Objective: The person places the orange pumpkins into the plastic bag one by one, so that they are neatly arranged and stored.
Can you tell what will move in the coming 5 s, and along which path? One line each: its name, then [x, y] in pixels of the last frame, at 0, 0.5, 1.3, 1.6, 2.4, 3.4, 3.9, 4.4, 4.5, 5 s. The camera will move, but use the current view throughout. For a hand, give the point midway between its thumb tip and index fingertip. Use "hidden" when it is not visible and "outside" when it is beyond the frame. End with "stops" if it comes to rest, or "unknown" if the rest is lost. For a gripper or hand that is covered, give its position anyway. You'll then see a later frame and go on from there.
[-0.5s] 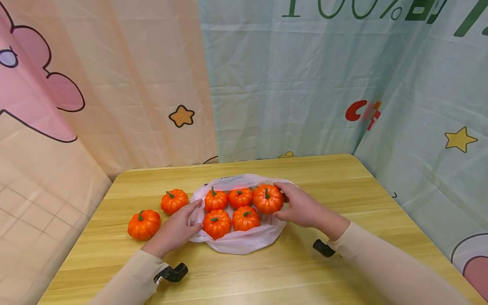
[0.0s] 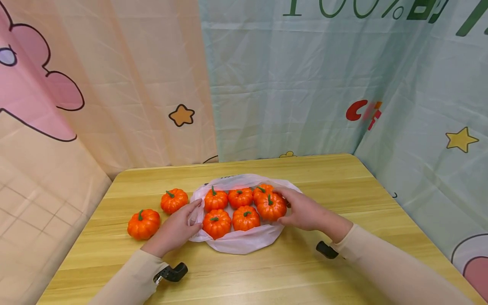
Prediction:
small orange pumpkin: [271, 207] [272, 213] [272, 217] stops
right hand: [274, 206] [274, 212] [275, 217] [274, 218] [275, 218] [275, 219] [276, 218] stops

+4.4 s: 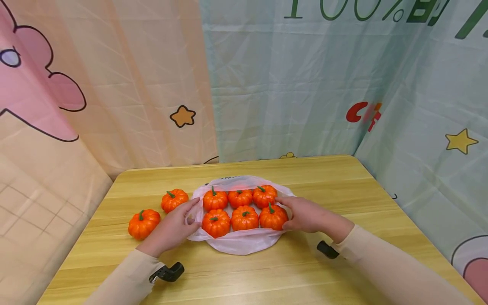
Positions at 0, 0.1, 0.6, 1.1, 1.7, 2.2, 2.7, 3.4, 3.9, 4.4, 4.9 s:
left hand: [198, 212] [197, 211] [192, 210] [169, 207] [142, 210] [146, 218] stops
right hand: [277, 215] [277, 216] [277, 216] [284, 200] [289, 195] [287, 196] [288, 194] stops

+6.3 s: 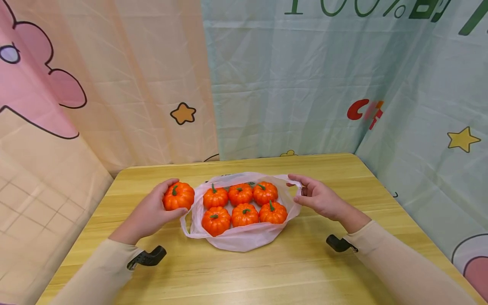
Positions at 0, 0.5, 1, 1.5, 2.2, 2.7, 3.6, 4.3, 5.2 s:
small orange pumpkin: [178, 197] [190, 196] [208, 194] [220, 196] [226, 197] [226, 198] [227, 198] hidden [228, 198]
left hand: [180, 195] [193, 193] [209, 191] [222, 194] [228, 195] stops

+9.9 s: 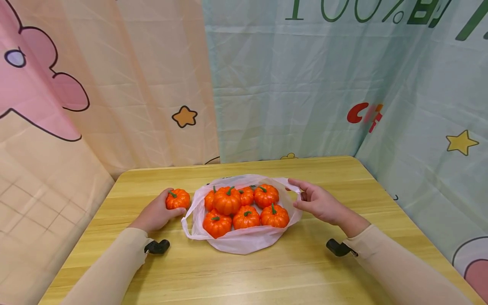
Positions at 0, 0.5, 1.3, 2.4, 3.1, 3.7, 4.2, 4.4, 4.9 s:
small orange pumpkin: [178, 201] [178, 201] [171, 186] [232, 179] [258, 188] [265, 195] stops
left hand: [177, 200] [177, 200] [170, 184] [233, 177] [260, 188] [263, 195] [263, 199] stops

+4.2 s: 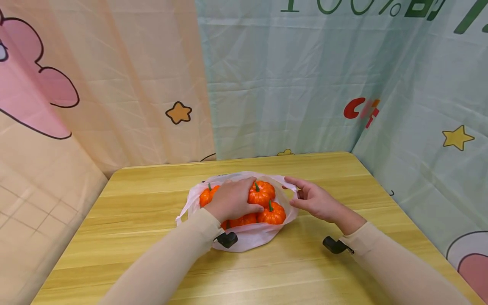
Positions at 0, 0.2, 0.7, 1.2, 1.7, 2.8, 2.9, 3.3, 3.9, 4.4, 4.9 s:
left hand: [259, 196] [258, 196] [257, 196] [257, 196] [257, 196] [255, 191] [255, 191] [256, 192] [255, 186] [227, 174] [200, 176]

